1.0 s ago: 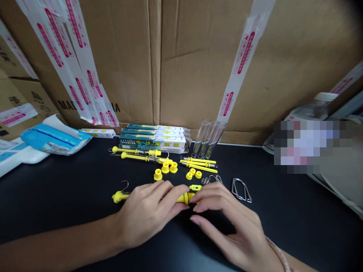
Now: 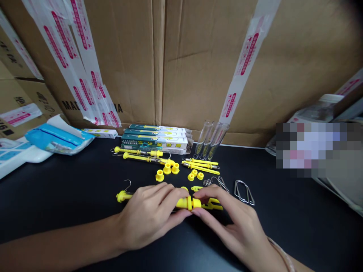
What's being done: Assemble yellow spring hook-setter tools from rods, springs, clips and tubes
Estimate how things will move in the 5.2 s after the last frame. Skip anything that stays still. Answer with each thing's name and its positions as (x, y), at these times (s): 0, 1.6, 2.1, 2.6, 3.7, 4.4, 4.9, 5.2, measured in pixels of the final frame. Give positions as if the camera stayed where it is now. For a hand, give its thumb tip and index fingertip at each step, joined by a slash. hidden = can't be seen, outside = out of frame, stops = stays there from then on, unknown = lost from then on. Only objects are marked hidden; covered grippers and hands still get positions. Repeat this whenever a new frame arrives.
clear tube spring tool with yellow ends and hook: (157, 200) (156, 199) (152, 202) (151, 208) (160, 197) (158, 197) (156, 199) (152, 195)
small yellow cap nut: (197, 203) (197, 202) (195, 203) (199, 213) (200, 200) (214, 181) (202, 177) (199, 178)
yellow flanged end plug: (185, 202) hidden hidden hidden (186, 199) (185, 199) (184, 200) (180, 193)
left hand: (191, 209)/(187, 198) (187, 207)/(195, 197) (186, 209)/(193, 196) (189, 217)/(193, 203) (191, 202)/(187, 197) (191, 205)/(182, 198) (188, 204)/(183, 199) (179, 196)/(179, 191)
right hand: (196, 210)/(196, 201) (228, 215)/(222, 192) unknown

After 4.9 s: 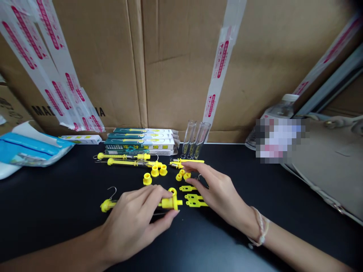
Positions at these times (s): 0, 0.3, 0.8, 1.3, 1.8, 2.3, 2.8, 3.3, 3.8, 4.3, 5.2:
clear tube spring tool with yellow ends and hook: (141, 205) (137, 201) (141, 205) (149, 205) (152, 206) (157, 206) (155, 206) (149, 199) (149, 210) (152, 212) (142, 214)
metal wire D-ring handle: (159, 213) (157, 205) (165, 213) (169, 214) (171, 210) (181, 204) (184, 200) hidden hidden hidden (176, 202)
yellow flanged end plug: (170, 202) (167, 195) (171, 205) (177, 203) (180, 200) (187, 194) (185, 189) (178, 187) (176, 188) (177, 189) (179, 213)
left hand: (175, 206)/(170, 201) (166, 198)/(165, 194) (171, 205)/(171, 200) (178, 212)/(176, 197) (172, 205)/(169, 196) (172, 206)/(175, 186) (172, 208)/(173, 185) (163, 199)/(167, 182) (153, 202)/(161, 191) (167, 198)/(171, 201) (188, 226)/(170, 208)
right hand: (190, 178)/(182, 166) (190, 180)/(183, 166) (176, 216)/(175, 208) (183, 208)/(181, 204) (179, 211)/(186, 197) (183, 204)/(183, 211) (182, 205)/(185, 206) (180, 202)/(177, 206) (169, 197)/(188, 220) (174, 202)/(189, 218) (193, 212)/(180, 194)

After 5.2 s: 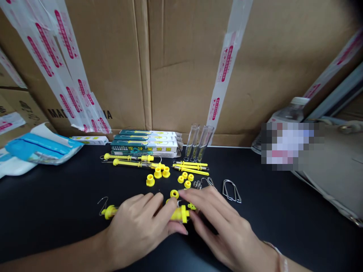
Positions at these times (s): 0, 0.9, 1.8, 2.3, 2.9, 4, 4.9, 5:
clear tube spring tool with yellow ends and hook: (145, 214) (140, 208) (141, 217) (144, 219) (138, 212) (142, 206) (134, 213) (135, 213)
metal wire D-ring handle: (178, 203) (183, 198) (186, 206) (188, 211) (186, 204) hidden (183, 223) (183, 223)
yellow flanged end plug: (180, 215) (175, 204) (183, 212) (185, 220) (180, 214) (180, 233) (177, 226) (177, 226)
left hand: (189, 228)/(172, 209) (168, 205)/(173, 196) (174, 213)/(173, 220) (186, 229)/(179, 208) (192, 234)/(173, 201) (174, 220)/(172, 215) (188, 225)/(163, 229) (191, 228)/(163, 230)
right hand: (195, 215)/(182, 196) (185, 222)/(176, 223) (189, 219)/(192, 239) (191, 227)/(199, 242) (199, 213)/(183, 195) (173, 237)/(190, 245) (163, 238)/(199, 238) (162, 240)/(199, 238)

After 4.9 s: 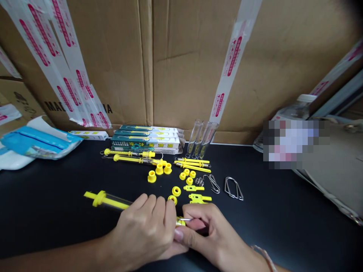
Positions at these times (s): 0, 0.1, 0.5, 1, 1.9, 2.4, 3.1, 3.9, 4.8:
clear tube spring tool with yellow ends and hook: (136, 209) (136, 210) (137, 209) (135, 209) (139, 202) (136, 198) (139, 199) (146, 209) (142, 213)
metal wire D-ring handle: (186, 220) (186, 220) (189, 220) (191, 219) (190, 221) (217, 187) (234, 190) stops
yellow flanged end plug: (180, 222) (180, 223) (182, 221) (183, 220) (176, 214) (171, 206) (173, 207) (186, 211) (191, 218)
left hand: (191, 222)/(165, 226) (194, 225)/(165, 226) (195, 221)/(167, 222) (191, 218)/(167, 221) (181, 217)/(164, 214) (181, 209)/(163, 207) (183, 207)/(170, 199) (179, 213)/(180, 202) (166, 213)/(177, 210)
right hand: (166, 235)/(202, 235) (166, 238)/(202, 235) (167, 239)/(206, 238) (169, 236)/(206, 235) (175, 251)/(208, 241) (220, 188)/(212, 197) (227, 182)/(228, 182) (183, 222)/(185, 212) (191, 224)/(184, 219)

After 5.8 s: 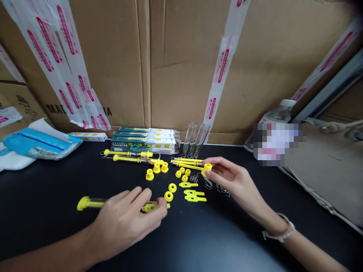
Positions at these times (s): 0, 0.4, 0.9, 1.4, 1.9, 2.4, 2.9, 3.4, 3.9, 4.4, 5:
clear tube spring tool with yellow ends and hook: (121, 205) (121, 202) (126, 204) stops
yellow flanged end plug: (207, 169) (191, 181) (169, 180) (161, 179) stops
short metal coil spring: hidden hidden hidden hidden (174, 204) (201, 173) (196, 177) stops
yellow inner rod with spring and flat tab: (152, 206) (154, 203) (155, 199) (158, 199) (154, 204) hidden hidden hidden hidden hidden hidden
left hand: (158, 202)/(161, 205) (159, 197)/(159, 195) (162, 201)/(158, 203) (162, 199)/(161, 190) (159, 203)/(165, 203) (161, 202)/(163, 203) (161, 201)/(164, 200) (161, 201)/(163, 198) (161, 200)/(163, 195) stops
right hand: (206, 170)/(204, 163) (191, 187)/(185, 178) (170, 181)/(162, 178) (169, 179)/(163, 178) (180, 204)/(170, 204) (204, 174)/(201, 173) (203, 178)/(197, 177) (203, 178)/(196, 177) (202, 181)/(194, 177) (200, 180)/(195, 176) (205, 181)/(194, 175)

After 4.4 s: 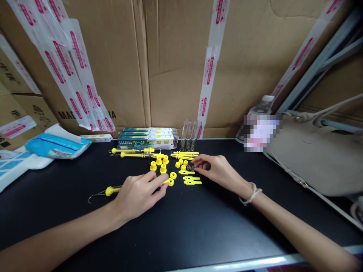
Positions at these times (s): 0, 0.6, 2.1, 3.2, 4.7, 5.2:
clear tube spring tool with yellow ends and hook: (136, 187) (137, 187) (136, 188) (140, 193) (143, 192) (139, 194)
yellow inner rod with spring and flat tab: hidden hidden hidden (171, 192) (169, 187) (173, 176)
left hand: (164, 183)/(165, 181) (164, 182)/(166, 180) (165, 184)/(165, 180) (168, 191)/(170, 187) (171, 192)/(168, 180) (164, 185)/(164, 175)
right hand: (196, 168)/(191, 165) (200, 168)/(191, 165) (201, 160)/(193, 155) (173, 194)/(174, 196) (177, 188)/(179, 189) (189, 169)/(188, 170)

